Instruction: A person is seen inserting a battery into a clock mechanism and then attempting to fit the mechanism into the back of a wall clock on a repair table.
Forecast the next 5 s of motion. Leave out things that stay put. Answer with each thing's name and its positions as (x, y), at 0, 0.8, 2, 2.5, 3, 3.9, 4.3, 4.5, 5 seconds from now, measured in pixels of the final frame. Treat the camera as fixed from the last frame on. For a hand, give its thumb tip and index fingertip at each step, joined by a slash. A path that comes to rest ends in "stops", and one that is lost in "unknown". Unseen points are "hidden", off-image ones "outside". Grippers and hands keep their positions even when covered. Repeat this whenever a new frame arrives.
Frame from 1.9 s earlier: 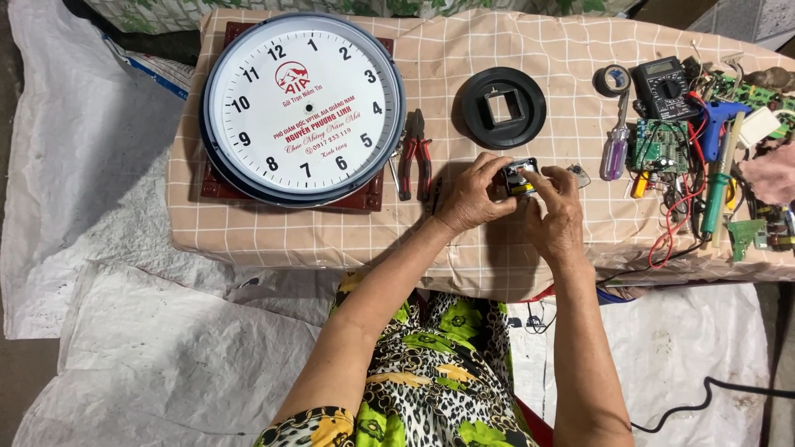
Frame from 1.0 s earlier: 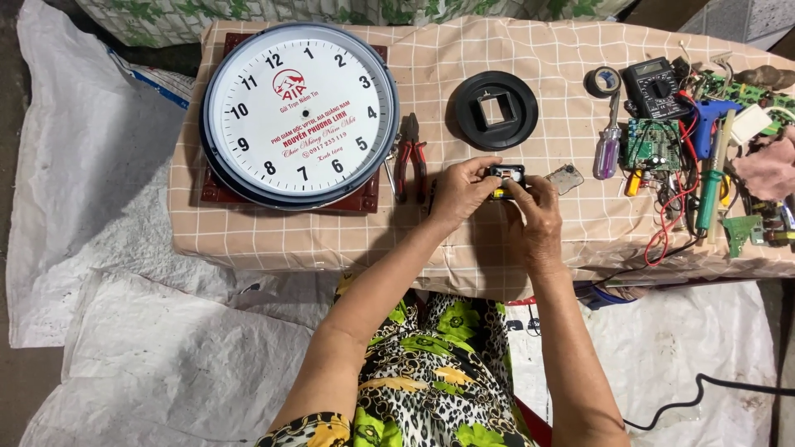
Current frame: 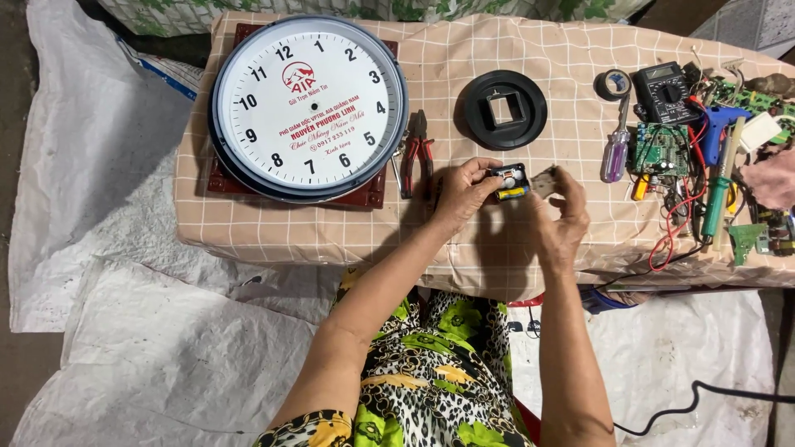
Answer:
translucent plastic mechanism cover: (547, 183) (517, 185) (550, 187) (524, 185) (521, 185) (522, 187) (523, 185) (550, 186) (541, 184)
right hand: (526, 193)/(557, 168) (495, 194)/(532, 169) (527, 193)/(569, 175) (502, 195)/(545, 172) (500, 195)/(543, 169) (503, 194)/(546, 168) (505, 192)/(551, 166) (531, 191)/(576, 172) (527, 187)/(572, 170)

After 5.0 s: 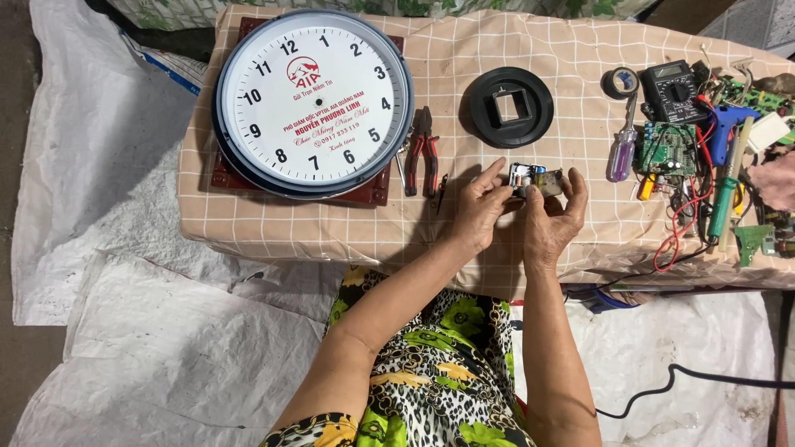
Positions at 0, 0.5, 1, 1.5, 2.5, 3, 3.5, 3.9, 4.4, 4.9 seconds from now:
black clock mechanism with battery: (525, 179) (517, 192) (515, 191) (526, 186) (522, 185) (522, 188) (523, 187) stops
translucent plastic mechanism cover: (548, 183) (544, 178) (554, 174) (528, 190) (526, 190) (523, 193) (524, 192) (523, 191) stops
left hand: (511, 189)/(501, 157) (511, 165)/(510, 171) (507, 176)/(508, 178) (511, 178)/(509, 176) (520, 186)/(516, 172) (514, 188)/(513, 174) (516, 187)/(517, 171) (516, 185)/(517, 164) (512, 178)/(515, 160) (515, 170)/(519, 150)
right hand: (533, 186)/(579, 169) (526, 189)/(567, 161) (528, 183)/(577, 158) (506, 193)/(565, 176) (501, 195)/(546, 177) (557, 193)/(560, 183) (547, 186)/(547, 187) (547, 186)/(545, 184) (544, 190)/(538, 191) (548, 191)/(543, 181)

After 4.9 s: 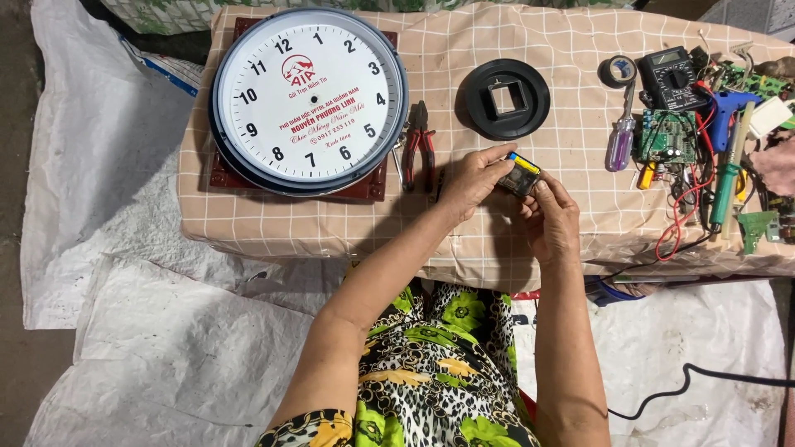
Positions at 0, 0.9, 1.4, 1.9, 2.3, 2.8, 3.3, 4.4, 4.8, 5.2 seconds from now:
left hand: (511, 163)/(515, 143) (507, 155)/(517, 147) (505, 166)/(517, 151) (518, 184)/(522, 146) (517, 186)/(520, 143) (511, 174)/(521, 145) (512, 171)/(521, 144) (510, 166)/(520, 144) (507, 159)/(512, 143) (503, 154)/(510, 142)
right hand: (545, 184)/(540, 174) (539, 186)/(556, 169) (516, 190)/(538, 168) (529, 186)/(548, 168) (530, 184)/(548, 164) (528, 183)/(545, 162) (532, 179)/(544, 159) (524, 181)/(541, 161) (515, 181)/(540, 155) (530, 178)/(546, 155)

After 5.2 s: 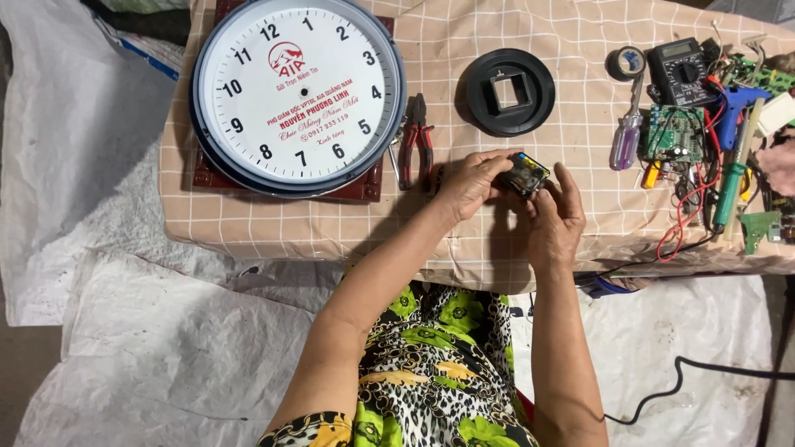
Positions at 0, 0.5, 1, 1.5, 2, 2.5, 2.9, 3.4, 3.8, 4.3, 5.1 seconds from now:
left hand: (514, 162)/(522, 148) (511, 160)/(527, 144) (508, 156)/(527, 144) (507, 155)/(522, 138) (510, 155)/(524, 137) (513, 159)/(524, 137) (514, 165)/(526, 141) (530, 173)/(532, 156) (528, 173)/(528, 160) (530, 172)/(523, 157) (532, 199)/(535, 170)
right hand: (544, 189)/(562, 164) (539, 189)/(556, 168) (532, 187)/(550, 170) (534, 187)/(551, 168) (530, 186)/(551, 168) (542, 181)/(549, 169) (528, 184)/(543, 173) (546, 186)/(554, 174) (546, 184)/(551, 173) (541, 188)/(548, 175) (531, 200)/(544, 180)

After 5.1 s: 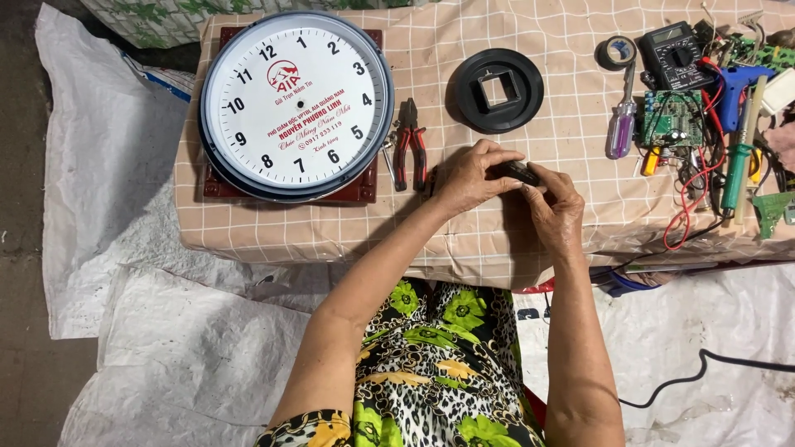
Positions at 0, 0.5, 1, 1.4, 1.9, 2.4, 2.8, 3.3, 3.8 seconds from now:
right hand: (518, 185)/(529, 164) (517, 185)/(527, 168) (523, 188)/(530, 172) (520, 191)/(544, 160) (515, 194)/(540, 166) (513, 193)/(531, 172) (529, 182)/(542, 162) stops

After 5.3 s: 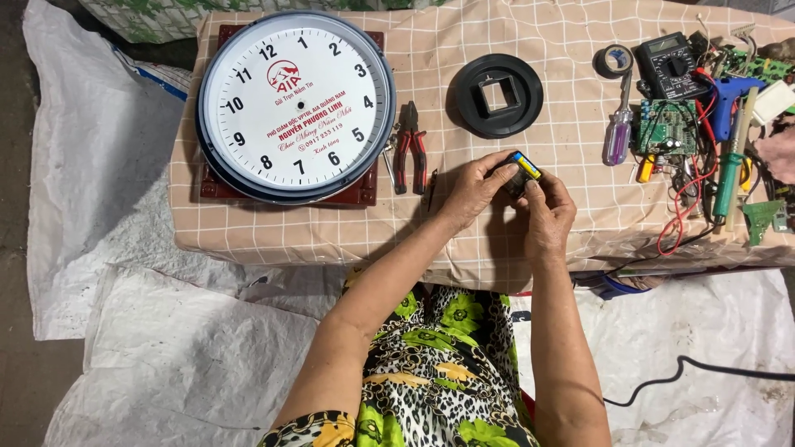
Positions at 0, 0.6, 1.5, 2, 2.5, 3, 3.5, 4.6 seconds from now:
black clock mechanism with battery: (519, 173) (506, 178) (506, 188) (507, 192) (511, 182) (513, 178) (519, 174) (523, 168)
translucent plastic mechanism cover: (514, 179) (500, 182) (502, 189) (503, 192) (507, 182) (512, 179) (518, 174) (523, 168)
left hand: (518, 168)/(519, 154) (507, 163)/(517, 149) (514, 172)/(516, 168) (517, 175)/(518, 168) (505, 162)/(515, 160) (503, 180)/(514, 157) (507, 178)/(513, 151) (512, 172)/(521, 146)
right hand: (533, 182)/(539, 171) (515, 189)/(521, 166) (511, 207)/(525, 175) (505, 214)/(525, 169) (503, 204)/(518, 168) (504, 201)/(521, 167) (509, 196)/(525, 161) (516, 189)/(530, 156)

